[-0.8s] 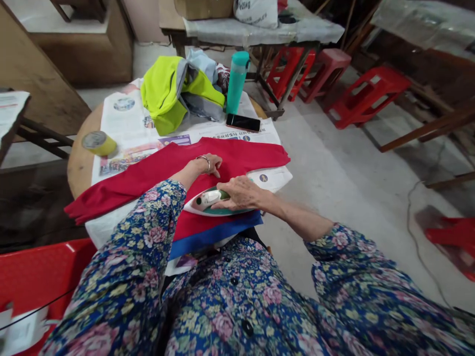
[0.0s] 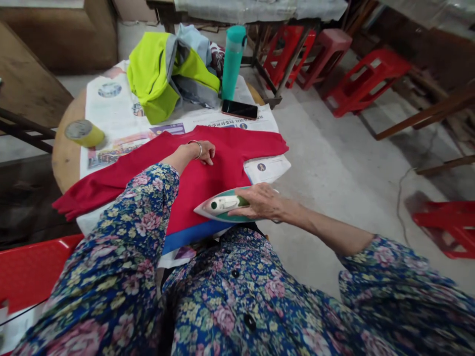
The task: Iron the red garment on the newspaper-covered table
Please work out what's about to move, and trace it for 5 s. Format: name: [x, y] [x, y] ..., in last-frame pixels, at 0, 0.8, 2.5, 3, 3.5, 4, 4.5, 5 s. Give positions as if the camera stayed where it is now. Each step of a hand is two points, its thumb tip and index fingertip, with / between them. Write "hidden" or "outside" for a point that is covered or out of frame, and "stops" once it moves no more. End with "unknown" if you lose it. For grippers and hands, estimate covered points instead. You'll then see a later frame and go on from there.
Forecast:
teal and white clothes iron: [229, 206] [213, 193] hidden [193, 195] [197, 223] [252, 200] [248, 185] [255, 160]
left hand: [213, 168]/[214, 162] [211, 167]/[212, 160] [214, 169]/[215, 163] [208, 166]/[206, 162] [208, 165]/[206, 160] [208, 165]/[208, 158] [233, 210]/[225, 186] [239, 227]/[242, 201]
right hand: [227, 213]/[235, 200] [208, 192]/[212, 184] unknown

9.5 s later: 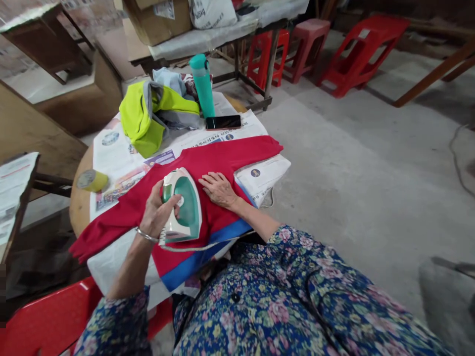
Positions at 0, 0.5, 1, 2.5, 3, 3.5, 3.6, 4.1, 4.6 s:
teal and white clothes iron: [180, 206] [172, 180] [184, 172] [168, 220] [165, 229] [154, 209] [163, 214] [190, 231] [206, 254]
left hand: [183, 196]/[173, 184] [174, 174]/[170, 158] [187, 166]/[187, 152] [150, 193]/[153, 204] [147, 200]/[151, 215] [135, 173]/[140, 189] [142, 182]/[146, 196] [194, 211]/[185, 221] [213, 232]/[205, 247]
right hand: [203, 188]/[196, 182] [197, 197]/[194, 185] [200, 196]/[196, 186] [202, 194]/[199, 185] [198, 204]/[200, 186] [200, 195]/[198, 185] [204, 189]/[197, 185] [213, 184]/[197, 182] [215, 184]/[200, 182]

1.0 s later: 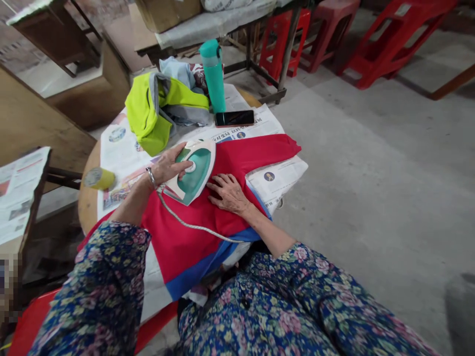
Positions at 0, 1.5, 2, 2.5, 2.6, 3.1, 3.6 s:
teal and white clothes iron: [191, 172] [173, 224] [170, 233] [159, 210] [168, 216] [197, 239] [213, 268]
left hand: [194, 166]/[194, 150] [155, 195]/[158, 206] [152, 203]/[156, 219] [139, 173]/[145, 190] [147, 183]/[151, 198] [201, 217]/[191, 228] [222, 245]/[212, 258]
right hand: [206, 197]/[203, 185] [209, 195]/[206, 185] [204, 205]/[206, 186] [207, 195]/[205, 184] [211, 189]/[204, 184] [220, 184]/[204, 181] [223, 184]/[207, 182]

